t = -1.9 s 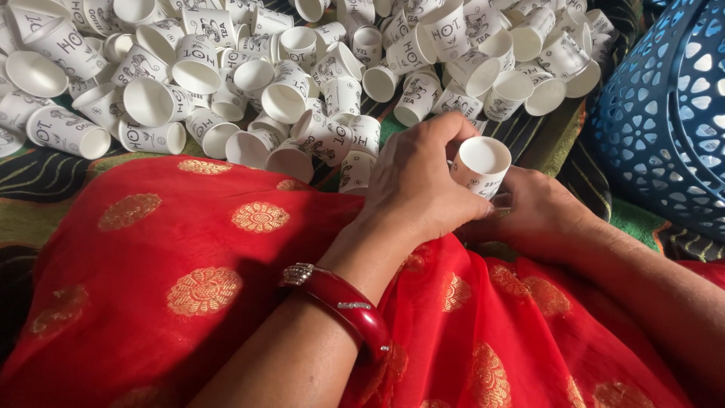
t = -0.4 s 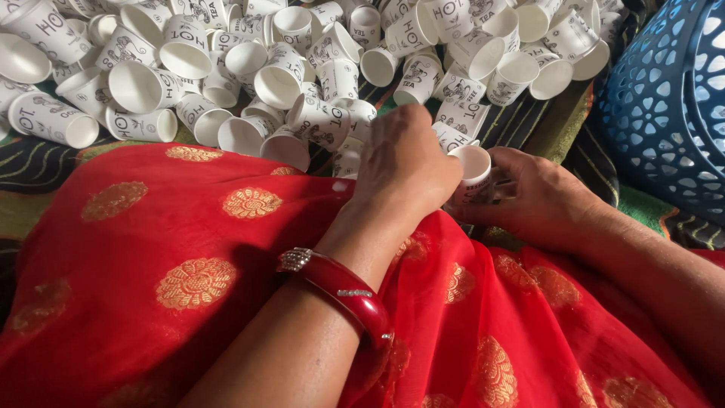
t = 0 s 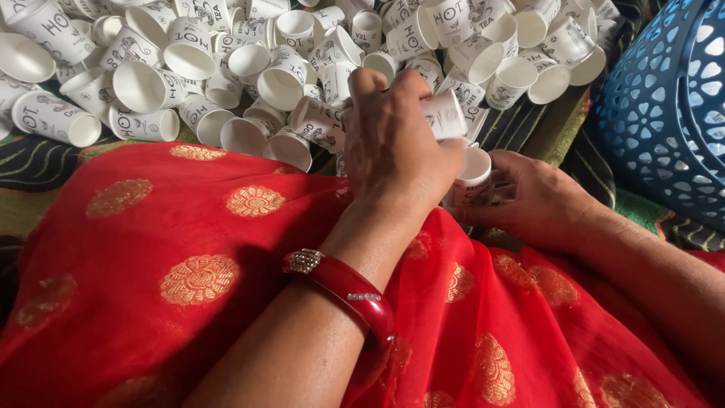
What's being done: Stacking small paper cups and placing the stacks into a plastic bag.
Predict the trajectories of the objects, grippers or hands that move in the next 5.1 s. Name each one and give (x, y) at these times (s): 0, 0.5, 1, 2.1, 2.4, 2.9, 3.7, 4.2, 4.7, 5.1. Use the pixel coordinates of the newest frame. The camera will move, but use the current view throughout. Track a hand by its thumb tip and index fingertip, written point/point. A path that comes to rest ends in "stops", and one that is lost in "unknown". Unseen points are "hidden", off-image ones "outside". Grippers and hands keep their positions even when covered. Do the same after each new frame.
stack of white paper cups: (469, 181) hidden hidden (477, 182) (476, 183) (476, 185) (475, 184) (472, 196) (471, 188) (471, 181)
white printed paper cup: (443, 116) (493, 122) (486, 142) hidden hidden hidden hidden hidden hidden hidden
white printed paper cup: (353, 160) (353, 160) (353, 160) hidden hidden hidden (398, 107) (492, 106) (502, 135) hidden
left hand: (444, 140)/(418, 91) (527, 136)/(470, 95) (504, 164)/(470, 122) (420, 141)/(418, 101) (414, 170)/(401, 139) (392, 160)/(367, 130) (430, 125)/(369, 62) (519, 129)/(496, 56) (517, 152)/(506, 106) (507, 157)/(479, 145)
right hand: (451, 212)/(468, 176) (459, 212)/(477, 183) (462, 213)/(473, 179) (449, 210)/(473, 174) (450, 213)/(475, 174) (449, 212)/(476, 174) (450, 213)/(473, 176) (455, 214)/(480, 182) (461, 208)/(473, 191) (469, 194)/(488, 154)

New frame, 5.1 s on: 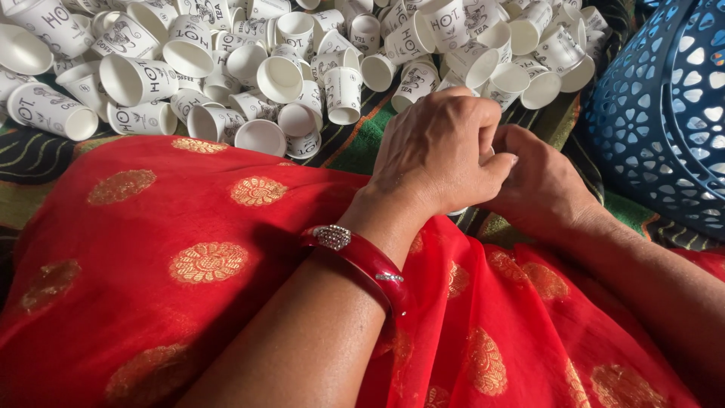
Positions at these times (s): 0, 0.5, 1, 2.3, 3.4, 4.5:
stack of white paper cups: (465, 180) (464, 171) (466, 170) (462, 171) (457, 201) (462, 172)
white printed paper cup: hidden hidden hidden (449, 52) (490, 118) hidden
left hand: (501, 157)/(474, 144) (398, 157)/(368, 117) (433, 189)/(413, 165) (476, 57)/(425, 39) (498, 128)/(485, 84) (330, 120)/(272, 76)
right hand: (463, 194)/(482, 155) (454, 184)/(472, 147) (454, 182)/(470, 145) (456, 180)/(469, 148) (463, 178)/(473, 152) (452, 189)/(465, 156)

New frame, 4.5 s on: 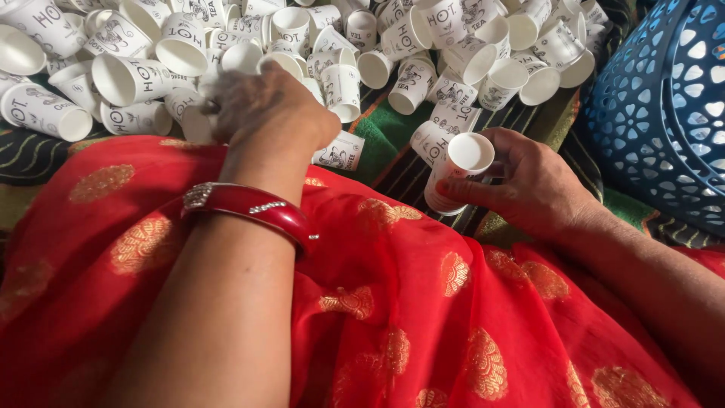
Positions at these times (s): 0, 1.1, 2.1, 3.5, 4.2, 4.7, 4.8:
stack of white paper cups: (459, 173) (457, 172) (451, 188) (459, 172) stops
white printed paper cup: hidden (450, 79) (475, 145) hidden hidden hidden hidden
white printed paper cup: (340, 151) (340, 151) (340, 151) hidden (381, 80) (421, 74) (424, 72)
left hand: (327, 123)/(270, 80) (465, 69)/(428, 26) (497, 127)/(472, 112) (380, 155)/(339, 107) (409, 94)/(356, 56) (429, 96)/(390, 51) (438, 93)/(400, 38)

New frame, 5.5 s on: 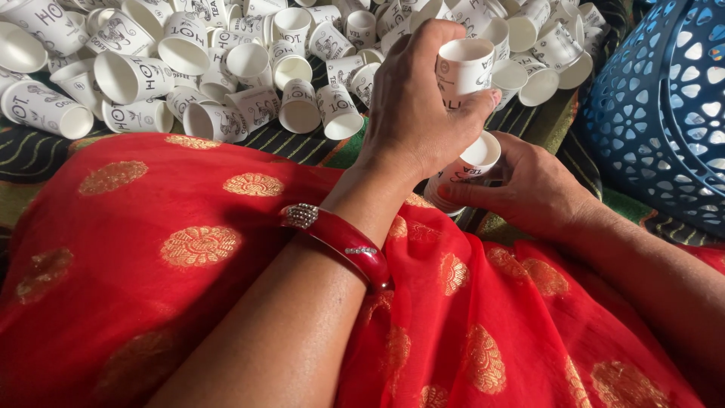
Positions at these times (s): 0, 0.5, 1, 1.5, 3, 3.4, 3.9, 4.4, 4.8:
stack of white paper cups: (461, 176) (455, 199) (453, 199) hidden (465, 172) (464, 172) (457, 180) (456, 184) (451, 190)
white printed paper cup: (464, 73) (498, 110) (484, 121) hidden hidden hidden hidden hidden hidden
white printed paper cup: (339, 111) (339, 111) (339, 111) (339, 111) (385, 83) (420, 58) (491, 113) (497, 116) (497, 122)
left hand: (492, 92)/(460, 26) (526, 136)/(502, 72) (543, 117)/(491, 87) (540, 142)/(468, 148) (417, 115)/(366, 61) (444, 84)/(415, 41) (499, 148)/(489, 78) (498, 153)/(493, 85) (497, 169)/(495, 91)
right hand: (449, 193)/(458, 161) (446, 200)/(459, 182) (449, 198)/(456, 165) (454, 202)/(464, 178) (437, 199)/(458, 160) (437, 199)/(456, 163) (440, 200)/(457, 178) (440, 196)/(458, 177) (446, 193)/(459, 172)

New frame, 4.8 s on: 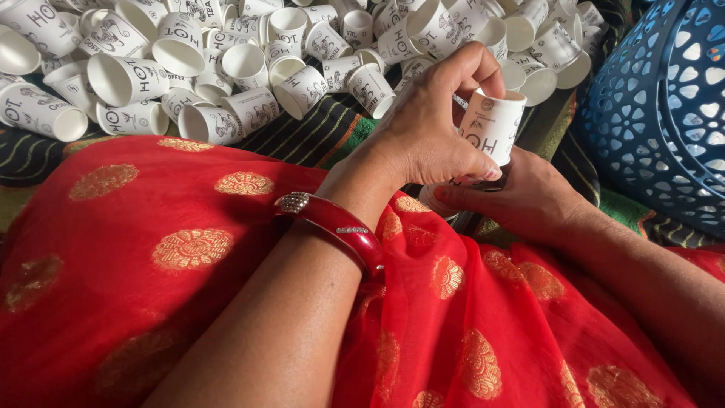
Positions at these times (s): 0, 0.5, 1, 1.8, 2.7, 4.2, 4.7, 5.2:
stack of white paper cups: (449, 193) (459, 182) (462, 167) (460, 166) (461, 169) (458, 188) (456, 201) (470, 163)
white printed paper cup: (492, 126) (485, 141) hidden hidden hidden hidden hidden hidden
white printed paper cup: hidden hidden hidden hidden hidden (475, 111) (485, 123) (481, 144)
left hand: (493, 172)/(490, 94) (489, 171)/(485, 123) (419, 79)/(377, 54) (379, 70)/outside (356, 139)/(332, 105) (511, 138)/(475, 60) (509, 146)/(486, 89) (504, 167)/(460, 134)
right hand: (443, 196)/(456, 175) (450, 197)/(461, 163) (449, 184)/(462, 148) (447, 186)/(459, 150) (446, 189)/(459, 149) (444, 187)/(455, 158) stops

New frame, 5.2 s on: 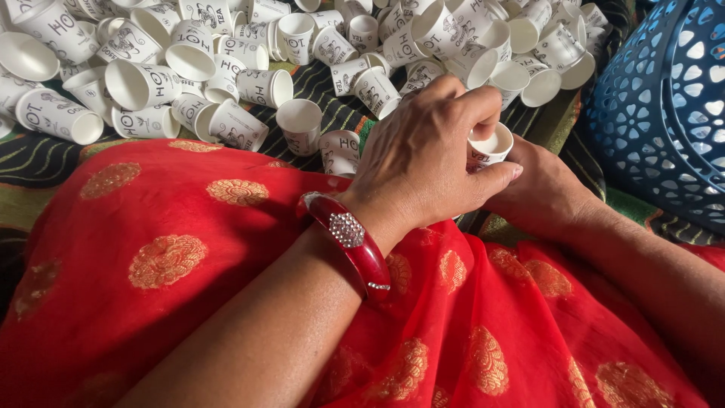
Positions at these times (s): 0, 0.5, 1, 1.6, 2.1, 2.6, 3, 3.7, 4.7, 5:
stack of white paper cups: (478, 164) (469, 166) (471, 169) (468, 166) (466, 171) (458, 183) (467, 177) (471, 164) stops
white printed paper cup: (341, 152) hidden hidden (455, 69) (474, 104) (492, 127) (490, 143) hidden hidden hidden
white printed paper cup: (299, 126) (299, 126) (299, 126) (299, 126) (299, 126) (299, 126) (299, 126) hidden (425, 52) (473, 51)
left hand: (512, 169)/(469, 135) (421, 98)/(391, 99) (370, 160)/(344, 127) (465, 71)/(415, 33) (497, 101)/(465, 67) (514, 138)/(489, 89) (502, 169)/(488, 114) (356, 123)/(335, 109) (428, 77)/(421, 31) (501, 89)/(455, 7)
right hand: (464, 194)/(466, 157) (447, 193)/(464, 161) (445, 193)/(466, 161) (447, 194)/(463, 158) (443, 193)/(465, 164) (447, 191)/(461, 172) (453, 200)/(460, 162) (448, 194)/(463, 170) stops

